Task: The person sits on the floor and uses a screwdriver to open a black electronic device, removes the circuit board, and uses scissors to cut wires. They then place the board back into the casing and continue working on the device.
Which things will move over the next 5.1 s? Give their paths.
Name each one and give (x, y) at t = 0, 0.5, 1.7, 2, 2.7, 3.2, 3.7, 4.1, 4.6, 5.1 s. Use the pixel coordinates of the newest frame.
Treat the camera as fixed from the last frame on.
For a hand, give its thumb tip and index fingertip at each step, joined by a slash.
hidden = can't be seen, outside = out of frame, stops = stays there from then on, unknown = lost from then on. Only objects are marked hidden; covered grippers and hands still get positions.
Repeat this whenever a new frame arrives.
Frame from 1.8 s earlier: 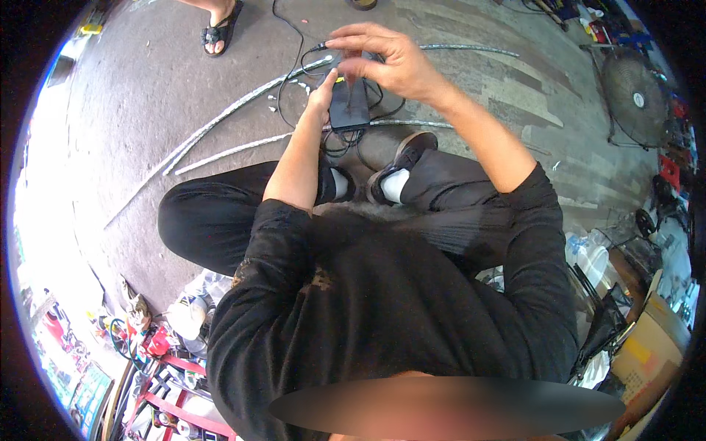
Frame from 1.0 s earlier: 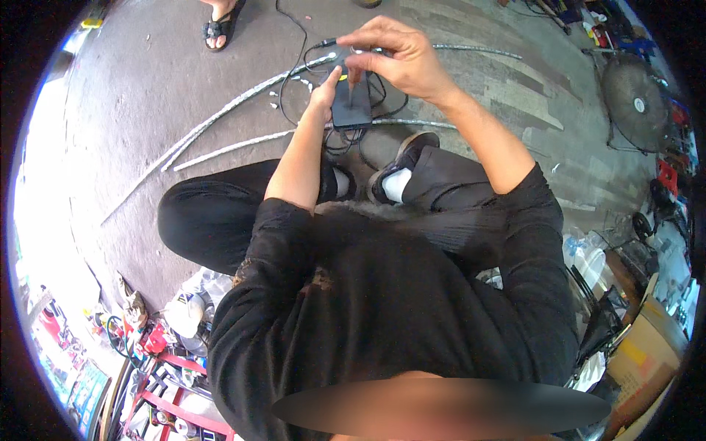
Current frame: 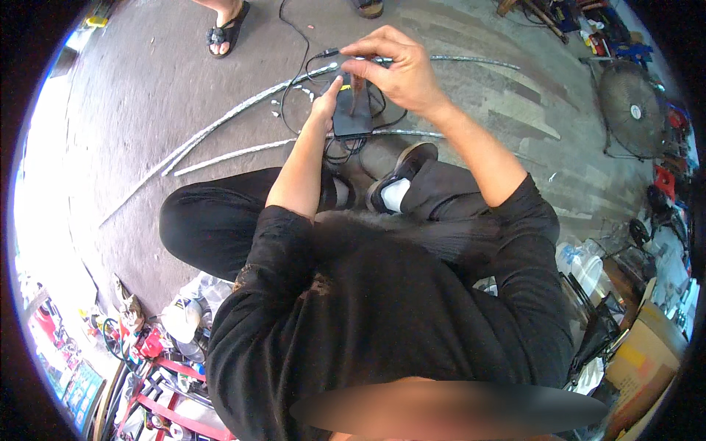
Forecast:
right hand: (348, 74)/(341, 57) (351, 78)/(342, 59) (347, 77)/(335, 55) (352, 78)/(337, 57) (349, 74)/(357, 55) (349, 79)/(348, 59) (349, 80)/(343, 60) (352, 73)/(354, 59) (342, 83)/(341, 61) (348, 81)/(339, 63)

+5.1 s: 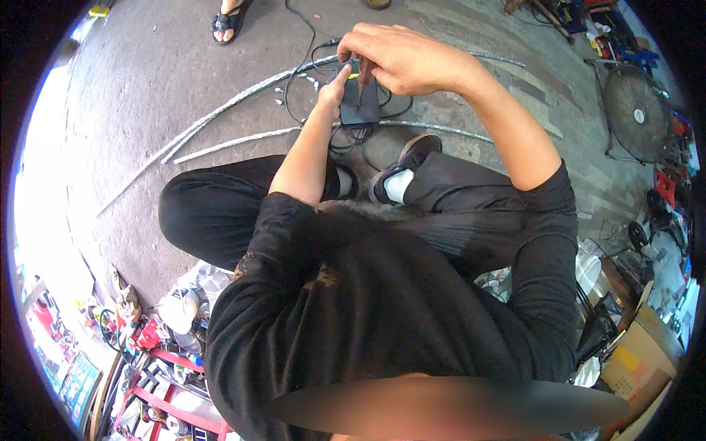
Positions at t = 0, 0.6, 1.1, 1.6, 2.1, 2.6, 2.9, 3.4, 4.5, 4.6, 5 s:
red-handled screwdriver: (363, 82) (362, 83) (364, 83) (367, 78) (370, 87) (374, 78) (434, 41) (416, 72) stops
right hand: (359, 69)/(350, 51) (360, 64)/(370, 46) (374, 68)/(367, 46) (367, 73)/(361, 49) (370, 60)/(379, 42) (374, 51)/(373, 32) (468, 34)/(467, 35) (412, 87)/(419, 88) (353, 110)/(363, 100) (352, 99)/(361, 94) (359, 74)/(367, 72)

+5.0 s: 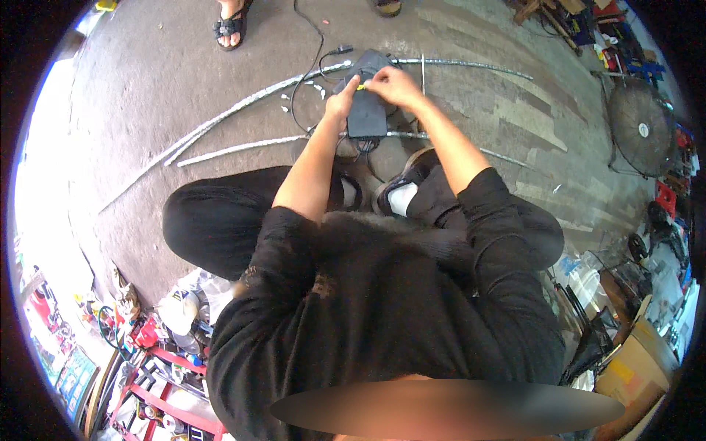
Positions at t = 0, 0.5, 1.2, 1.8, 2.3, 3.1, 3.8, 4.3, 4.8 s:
black casing half with yellow label: (366, 111) (365, 116) (368, 109) (367, 96) (377, 101) (398, 80) (397, 81) (388, 76) (387, 96)
plain black casing cover: hidden hidden hidden hidden (368, 82) (349, 78) (334, 90) (333, 101) (330, 116)
circuit board with cables: hidden hidden hidden hidden hidden (386, 78) (397, 79) (389, 75) (388, 96)
left hand: (356, 80)/(358, 96) (352, 78)/(355, 96) (354, 77)/(356, 95) (351, 73)/(354, 90) (372, 81)/(374, 80) (351, 69)/(361, 71) (320, 85)/(324, 84) (347, 50)/(372, 54) (376, 72)/(384, 69)
right hand: (367, 84)/(375, 82) (363, 85)/(369, 81) (405, 91)/(408, 91) (357, 121)/(390, 86) (371, 100)/(365, 81) (410, 88)/(388, 82) (412, 87)/(387, 78) (400, 81)/(384, 75) (411, 43)/(404, 53)

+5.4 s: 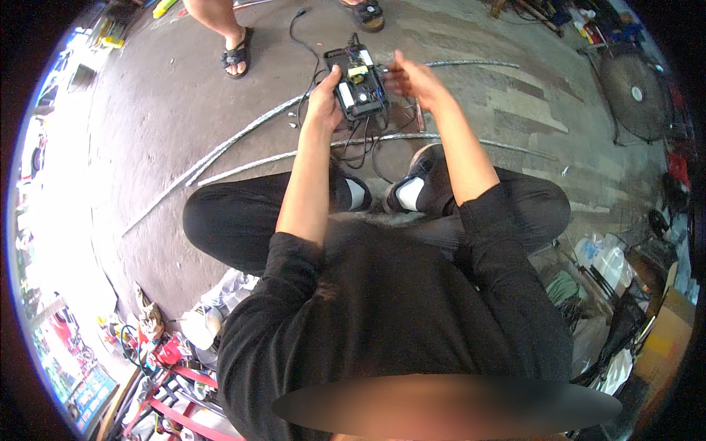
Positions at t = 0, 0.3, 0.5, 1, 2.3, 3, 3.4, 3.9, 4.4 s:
black casing half with yellow label: (356, 83) (331, 69) (331, 67) (323, 72) (334, 64) (328, 70) (325, 97) (325, 101) (306, 93)
circuit board with cables: (357, 80) (333, 66) (333, 64) (327, 66) (369, 64) (425, 66) (417, 63) (390, 74) (363, 76)
small black cooling fan: hidden hidden hidden (333, 90) (388, 91) hidden hidden (421, 92) (401, 88)
left hand: (336, 66)/(352, 66) (308, 59)/(318, 55) (307, 58)/(318, 54) (295, 65)/(321, 55) (323, 49)/(326, 47) (296, 65)/(321, 58) (305, 86)/(309, 85) (307, 83)/(289, 85) (353, 58)/(356, 47)
right hand: (393, 53)/(384, 69) (366, 88)/(361, 82) (364, 96)/(354, 73) (349, 87)/(346, 76) (382, 69)/(375, 68) (445, 69)/(420, 57) (441, 70)/(418, 62) (411, 75)/(393, 57) (388, 63)/(378, 59)

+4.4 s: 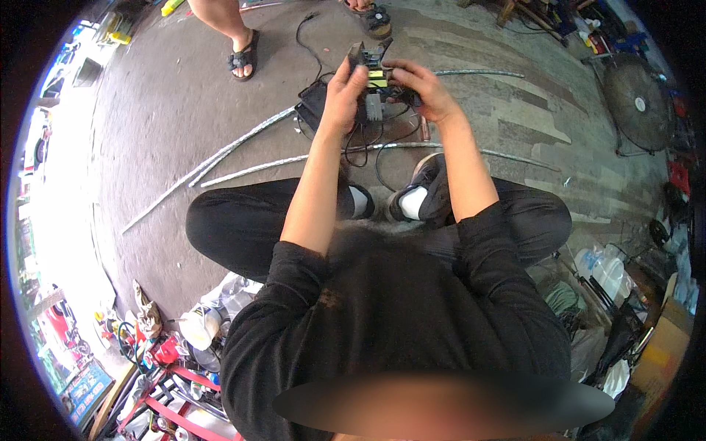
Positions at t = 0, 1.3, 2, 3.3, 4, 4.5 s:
circuit board with cables: (373, 84) (376, 112) (371, 111) (373, 100) (369, 91) (348, 78)
small black cooling fan: (409, 97) (388, 158) (388, 155) (376, 156) (380, 150) (377, 125)
left hand: (363, 65)/(367, 54) (350, 85)/(377, 86) (346, 102)/(371, 85) (338, 64)/(392, 72) (329, 59)/(384, 62) (297, 59)/(361, 46)
right hand: (397, 72)/(388, 67) (376, 81)/(370, 70) (412, 52)/(403, 46) (425, 45)/(413, 41) (418, 48)/(421, 39) (386, 114)/(393, 99)

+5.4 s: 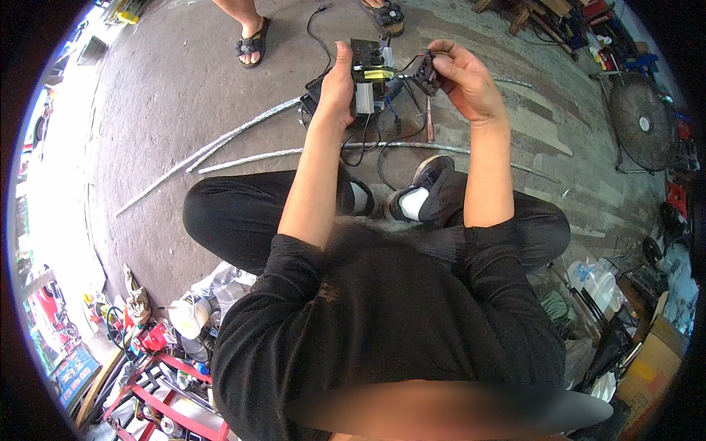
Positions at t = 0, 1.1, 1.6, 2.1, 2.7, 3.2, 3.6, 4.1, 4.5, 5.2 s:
circuit board with cables: (371, 77) (384, 94) (382, 98) (385, 107) (390, 112) (388, 121) (364, 95) (353, 83) (349, 80) (344, 75)
small black cooling fan: (428, 74) hidden hidden hidden hidden hidden (404, 125) (459, 116) (471, 140) hidden
left hand: (339, 44)/(374, 56) (371, 52)/(383, 67) (371, 57)/(387, 72) (383, 65)/(397, 80) (391, 70)/(401, 82) (389, 82)/(396, 90) (344, 63)/(374, 74) (318, 59)/(364, 50) (312, 55)/(363, 49) (299, 56)/(359, 47)
right hand: (440, 57)/(427, 47) (392, 77)/(395, 71) (387, 82)/(388, 75) (393, 88)/(397, 84) (399, 95)/(403, 92) (396, 103)/(403, 101) (412, 86)/(407, 89) (457, 99)/(461, 104) (426, 107)/(420, 94) (385, 95)/(387, 107)

